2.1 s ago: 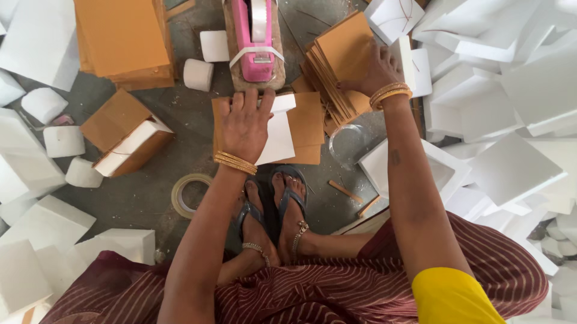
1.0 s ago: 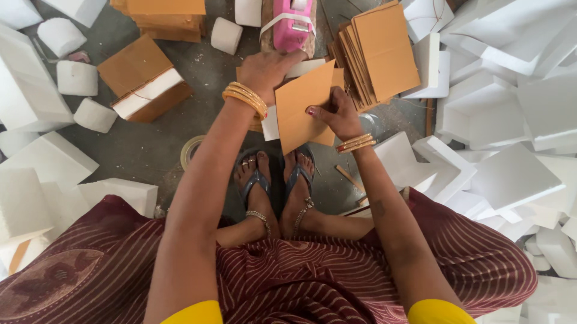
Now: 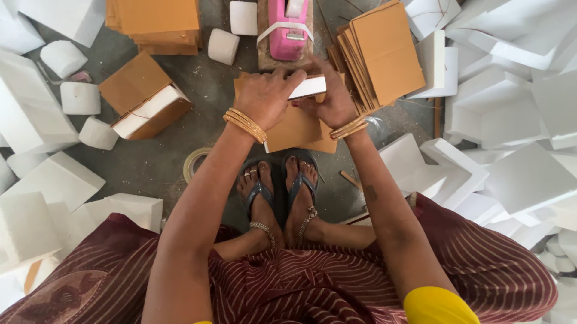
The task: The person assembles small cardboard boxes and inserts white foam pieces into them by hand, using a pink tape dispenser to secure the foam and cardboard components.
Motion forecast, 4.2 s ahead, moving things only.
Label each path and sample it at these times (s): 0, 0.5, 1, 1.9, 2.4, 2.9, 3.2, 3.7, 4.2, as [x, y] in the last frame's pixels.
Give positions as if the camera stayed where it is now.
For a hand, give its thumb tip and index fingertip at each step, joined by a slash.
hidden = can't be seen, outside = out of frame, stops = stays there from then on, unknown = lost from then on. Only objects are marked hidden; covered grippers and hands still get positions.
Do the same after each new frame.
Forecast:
white L-shaped foam piece: [307, 87] [306, 83] [299, 86] [301, 76] [300, 75] [299, 88] [299, 85] [300, 91] [300, 105]
small brown cardboard sheet: [293, 123] [290, 124] [288, 123] [283, 123] [287, 121] [287, 124] [287, 121] [288, 124] [286, 135]
left hand: [287, 98]/[299, 75] [285, 96]/[295, 68] [279, 103]/[272, 83] [280, 94]/[275, 68] [278, 93]/[276, 69] [279, 101]/[278, 78] [281, 100]/[279, 78] [279, 102]/[283, 76] [280, 111]/[281, 91]
right hand: [298, 105]/[307, 60] [293, 104]/[299, 79] [301, 102]/[299, 82] [296, 107]/[295, 106] [294, 99]/[321, 77] [298, 50]/[305, 24] [292, 54]/[305, 28] [294, 70]/[302, 41] [301, 85]/[308, 57]

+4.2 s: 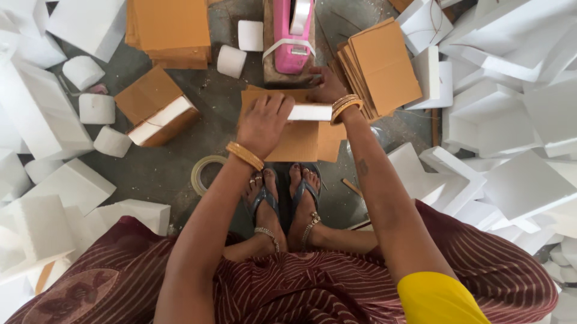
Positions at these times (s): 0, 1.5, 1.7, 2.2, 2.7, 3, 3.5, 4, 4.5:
white L-shaped foam piece: [308, 112] [287, 105] [285, 89] [299, 92] [307, 93] [302, 91] [305, 87] [303, 93] [310, 94]
small brown cardboard sheet: [295, 140] [284, 135] [286, 124] [299, 125] [298, 124] [295, 124] [297, 120] [294, 124] [289, 130]
left hand: [289, 119]/[290, 100] [302, 154]/[298, 155] [305, 160]/[301, 151] [292, 104]/[292, 72] [289, 103]/[292, 66] [286, 108]/[279, 83] [290, 107]/[283, 82] [286, 109]/[287, 85] [287, 104]/[291, 75]
right hand: [308, 96]/[314, 70] [299, 126]/[296, 91] [300, 107]/[298, 75] [301, 107]/[302, 75] [303, 107]/[312, 78] [312, 107]/[301, 73] [336, 62]/[323, 47] [308, 73]/[308, 73] [301, 125]/[301, 124]

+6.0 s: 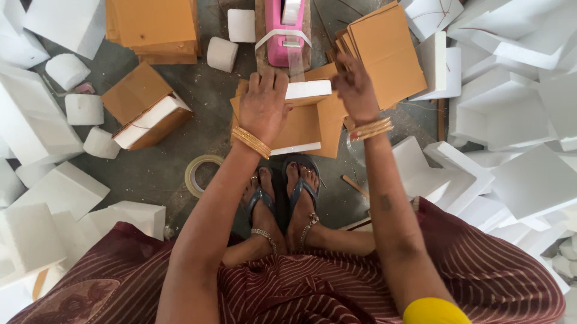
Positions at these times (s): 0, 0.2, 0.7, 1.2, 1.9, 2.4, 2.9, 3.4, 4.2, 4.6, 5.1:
white L-shaped foam piece: [307, 89] [308, 90] [306, 85] [304, 105] [281, 99] [280, 94] [294, 96] [299, 76] [297, 90] [302, 88] [298, 96]
small brown cardboard sheet: [299, 124] [302, 123] [301, 124] [298, 130] [289, 126] [285, 112] [294, 109] [294, 92] [296, 105] [300, 101] [299, 109]
left hand: [288, 108]/[281, 77] [287, 107]/[283, 79] [289, 106]/[287, 83] [287, 116]/[283, 97] [273, 116]/[251, 97] [282, 114]/[266, 66] [281, 106]/[271, 77] [284, 89]/[276, 64] [280, 104]/[275, 74] [285, 102]/[279, 73] [285, 108]/[279, 80]
right hand: [334, 79]/[336, 56] [303, 59]/[308, 34] [293, 69]/[295, 36] [296, 94]/[304, 51] [304, 133]/[304, 120] [301, 114]/[297, 83] [295, 22]/[297, 38] [301, 113]/[300, 113] [327, 76]/[329, 55] [293, 58]/[301, 29] [291, 74]/[300, 25]

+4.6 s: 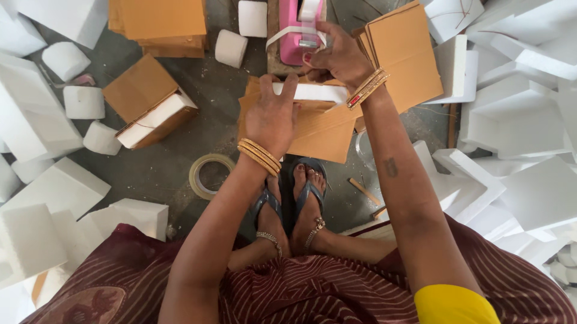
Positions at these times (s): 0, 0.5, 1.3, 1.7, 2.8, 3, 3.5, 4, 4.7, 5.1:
white L-shaped foam piece: [316, 93] [312, 101] [313, 105] [312, 90] [288, 83] [289, 112] [296, 134] [322, 122] [361, 205] hidden
small brown cardboard sheet: [313, 106] [311, 114] [310, 118] [308, 103] [297, 118] [304, 146] [305, 162] [309, 158] [367, 207] hidden
long brown cardboard sheet: hidden hidden hidden hidden [244, 118] [255, 137] [271, 138] hidden hidden hidden
left hand: [297, 106]/[292, 75] [297, 112]/[293, 83] [295, 115]/[291, 88] [296, 106]/[292, 78] [254, 133]/[242, 105] [244, 127]/[242, 109] [252, 126]/[257, 108] [287, 142]/[272, 102] [250, 121]/[252, 118] [262, 101]/[267, 87]
right hand: [306, 59]/[315, 26] [302, 74]/[314, 23] [347, 85]/[355, 56] [301, 109]/[323, 73] [326, 141]/[346, 108] [336, 148]/[358, 115] [341, 154]/[357, 128] [349, 165]/[369, 111] [406, 146]/[403, 105] unknown

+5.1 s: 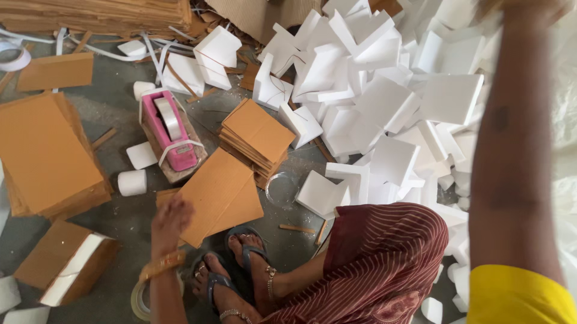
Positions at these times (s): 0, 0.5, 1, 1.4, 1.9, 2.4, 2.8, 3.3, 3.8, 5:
left hand: [179, 207]/[181, 196] [165, 191]/[156, 175] [157, 262]/[142, 240] [181, 265]/[173, 232] [180, 244]/[177, 218] [197, 265]/[181, 242] [247, 248]/[243, 236] [227, 258]/[223, 255] [250, 270]/[247, 265] [202, 215]/[180, 201]

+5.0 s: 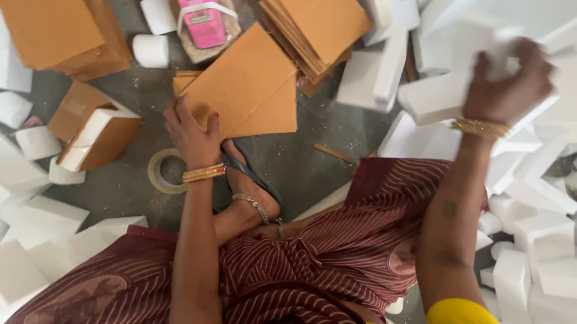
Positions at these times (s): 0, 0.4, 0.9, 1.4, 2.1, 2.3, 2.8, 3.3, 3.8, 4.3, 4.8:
white L-shaped foam piece: [505, 59] [331, 54] [236, 75] [215, 92] [213, 92] [208, 86] [224, 96] [238, 96] [242, 93] [227, 62] [233, 58]
long brown cardboard sheet: [237, 83] [221, 88] [206, 124] [241, 58] [156, 87] hidden hidden hidden hidden hidden hidden
small brown cardboard sheet: [326, 25] [326, 25] [326, 25] [326, 25] [326, 25] [326, 25] [326, 25] [326, 25] [314, 4] [245, 105] [253, 100]
left hand: [216, 116]/[187, 94] [205, 121]/[163, 99] [194, 103]/[182, 102] [196, 116]/[162, 100] [192, 118]/[158, 96] [195, 130]/[160, 107] [210, 134]/[193, 124] [225, 81]/[209, 52] [228, 79]/[214, 51] [205, 73]/[208, 52] [226, 61]/[220, 55]
right hand: [480, 68]/[518, 45] [377, 54]/[393, 38] [265, 82]/[279, 64] [271, 85]/[270, 58] [249, 127]/[261, 86] [256, 124]/[267, 95] [263, 127]/[278, 111] [279, 125]/[286, 120] [306, 43]/outside [240, 154]/[259, 92] [253, 109]/[269, 69]

